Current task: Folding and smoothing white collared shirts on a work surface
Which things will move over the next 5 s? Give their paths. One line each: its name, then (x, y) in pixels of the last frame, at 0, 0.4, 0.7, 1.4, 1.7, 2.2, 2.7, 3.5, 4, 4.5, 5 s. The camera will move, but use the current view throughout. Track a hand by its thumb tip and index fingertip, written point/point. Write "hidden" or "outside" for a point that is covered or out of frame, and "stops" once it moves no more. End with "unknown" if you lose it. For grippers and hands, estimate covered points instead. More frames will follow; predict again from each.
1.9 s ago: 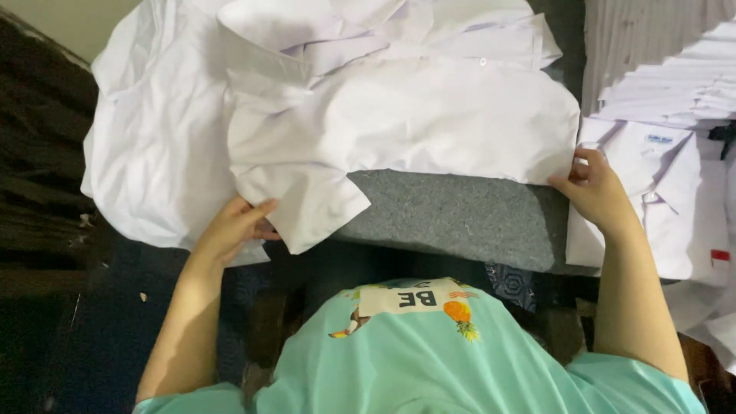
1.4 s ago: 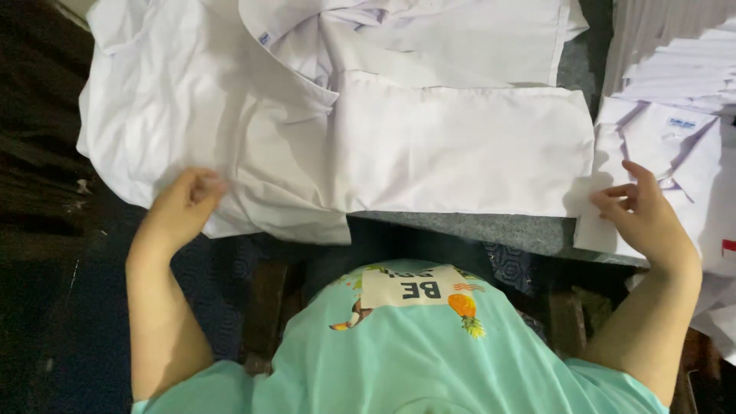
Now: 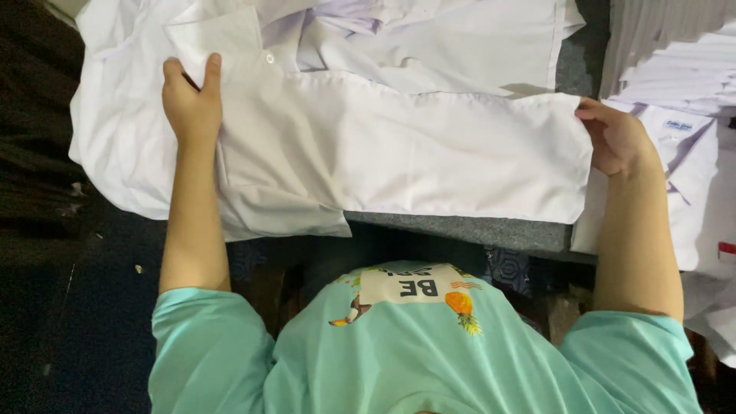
white collared shirt with crest and red patch: (374, 83) (377, 78) (373, 86) (382, 101) (384, 107) (384, 107) (373, 95) (386, 134) (393, 139) (382, 101) (383, 105)
left hand: (214, 57)/(192, 74) (174, 54)/(165, 63) (205, 76)/(191, 80) (213, 137)/(203, 143) (213, 140)/(174, 130) (322, 20)/outside outside (320, 10)/outside outside outside outside
right hand: (577, 117)/(566, 107) (601, 97)/(591, 92) (567, 126)/(577, 109) (575, 200)/(589, 170) (589, 209)/(605, 183) (553, 18)/(552, 7) outside (562, 99)/(583, 115) (550, 78)/(575, 98) outside outside

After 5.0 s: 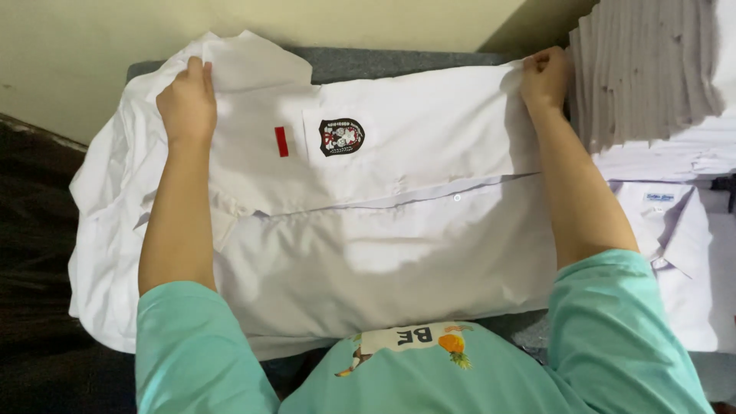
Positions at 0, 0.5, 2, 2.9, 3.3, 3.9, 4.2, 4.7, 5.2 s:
white collared shirt with crest and red patch: (362, 201) (352, 187) (339, 177) (345, 204) (337, 215) (346, 207) (345, 209) (340, 192) (346, 191)
left hand: (206, 66)/(197, 76) (213, 79)/(188, 60) (272, 237)/(249, 215) (210, 316)/(217, 320) (195, 322)/(197, 339) (205, 328)/(208, 325) (213, 307)/(197, 305) (507, 317)/(527, 282) (550, 345)/(564, 294)
right hand: (533, 58)/(533, 60) (508, 51)/(521, 41) (519, 180)/(528, 157) (565, 266)/(567, 277) (554, 279)/(557, 286) (546, 283)/(555, 302) (564, 236)/(563, 233) (545, 179)/(542, 164) (479, 207)/(467, 193)

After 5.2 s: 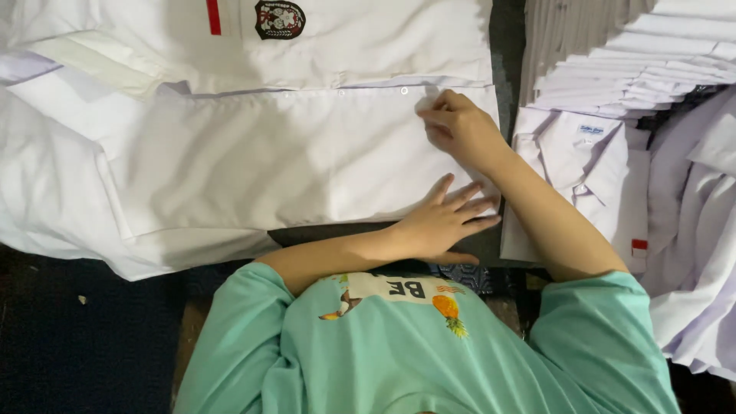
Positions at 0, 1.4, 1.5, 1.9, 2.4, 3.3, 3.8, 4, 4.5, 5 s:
white collared shirt with crest and red patch: (293, 94) (296, 97) (294, 98) (288, 101) (290, 118) (290, 128) (291, 121) (286, 111) (284, 101) (285, 94)
left hand: (479, 263)/(499, 217) (227, 148)/(196, 123) (222, 149)/(190, 123) (242, 158)/(215, 134) (212, 162)/(188, 134) (337, 220)/(343, 196) (340, 222)/(340, 192) (336, 223)/(334, 205) (363, 212)/(350, 165) (210, 151)/(185, 134)
right hand: (430, 129)/(420, 114) (421, 140)/(444, 103) (431, 142)/(455, 105) (347, 195)/(358, 154) (416, 172)/(432, 142) (478, 227)/(457, 206) (502, 217)/(490, 209) (508, 227)/(494, 213) (383, 190)/(393, 156) (436, 182)/(454, 150)

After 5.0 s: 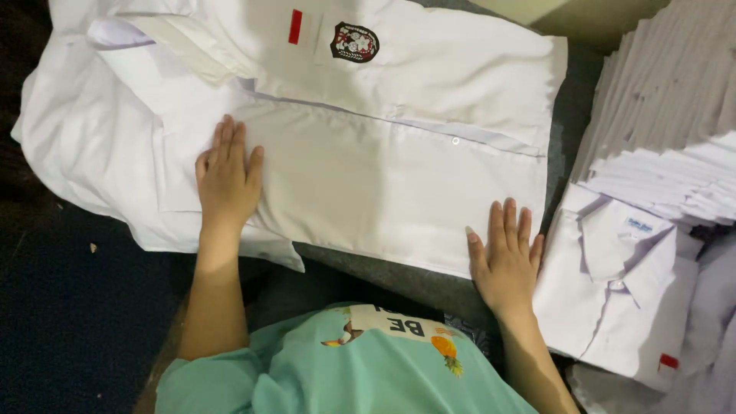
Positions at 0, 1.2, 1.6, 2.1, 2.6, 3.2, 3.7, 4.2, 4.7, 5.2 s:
left hand: (260, 150)/(241, 127) (274, 139)/(265, 121) (271, 145)/(258, 109) (269, 142)/(255, 107) (246, 116)/(233, 95) (193, 57)/(201, 56) (167, 57)/(144, 25) (201, 72)/(138, 36) (179, 49)/(83, 27) (395, 53)/(385, 22)
right hand: (470, 234)/(496, 206) (372, 213)/(385, 171) (449, 172)/(460, 142) (441, 162)/(466, 142) (521, 157)/(521, 160) (537, 123)/(519, 143) (538, 154)/(539, 151) (541, 156)/(544, 156) (539, 157)/(560, 147) (440, 70)/(461, 46)

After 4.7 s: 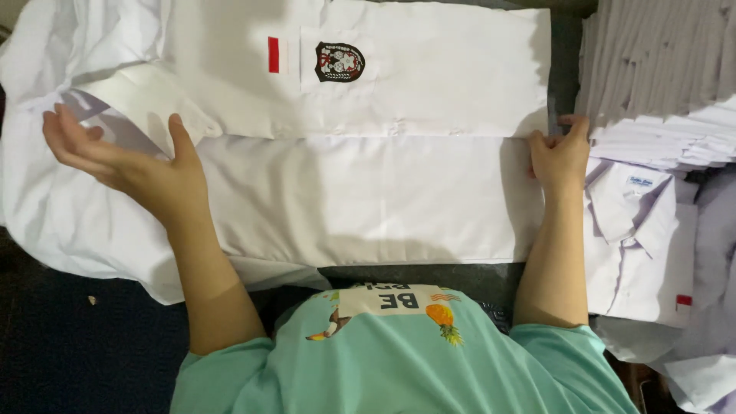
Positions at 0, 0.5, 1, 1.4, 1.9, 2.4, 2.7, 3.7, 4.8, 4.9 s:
left hand: (168, 106)/(65, 108) (385, 59)/(368, 28) (353, 57)/(324, 23) (391, 68)/(373, 21) (505, 56)/(502, 12) (504, 63)/(500, 20) (496, 72)/(499, 25) (469, 61)/(463, 14) (388, 57)/(377, 20) (359, 55)/(342, 19)
right hand: (541, 137)/(559, 123) (432, 68)/(449, 39) (510, 30)/(522, 12) (547, 16)/(544, 23) (531, 5)/(536, 22) (542, 5)/(550, 11) (489, 12)/(492, 19) (459, 18)/(469, 7) (513, 40)/(534, 18) (510, 39)/(545, 17)

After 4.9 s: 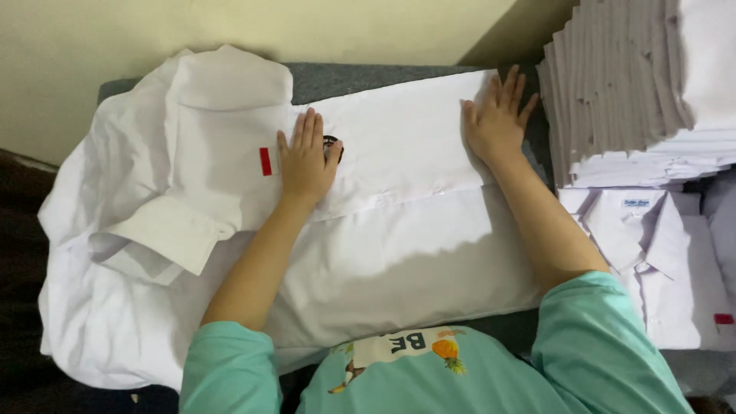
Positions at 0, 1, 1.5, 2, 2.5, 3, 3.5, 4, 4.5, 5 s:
left hand: (338, 143)/(318, 116) (342, 144)/(310, 117) (340, 144)/(310, 117) (334, 146)/(308, 119) (321, 141)/(306, 119) stops
right hand: (469, 101)/(497, 75) (363, 106)/(358, 84) (379, 57)/(382, 60) (319, 133)/(316, 108) (448, 90)/(473, 66) (360, 124)/(366, 100) (453, 90)/(487, 66) (424, 136)/(432, 108) (490, 95)/(502, 73) (487, 70)/(498, 83)

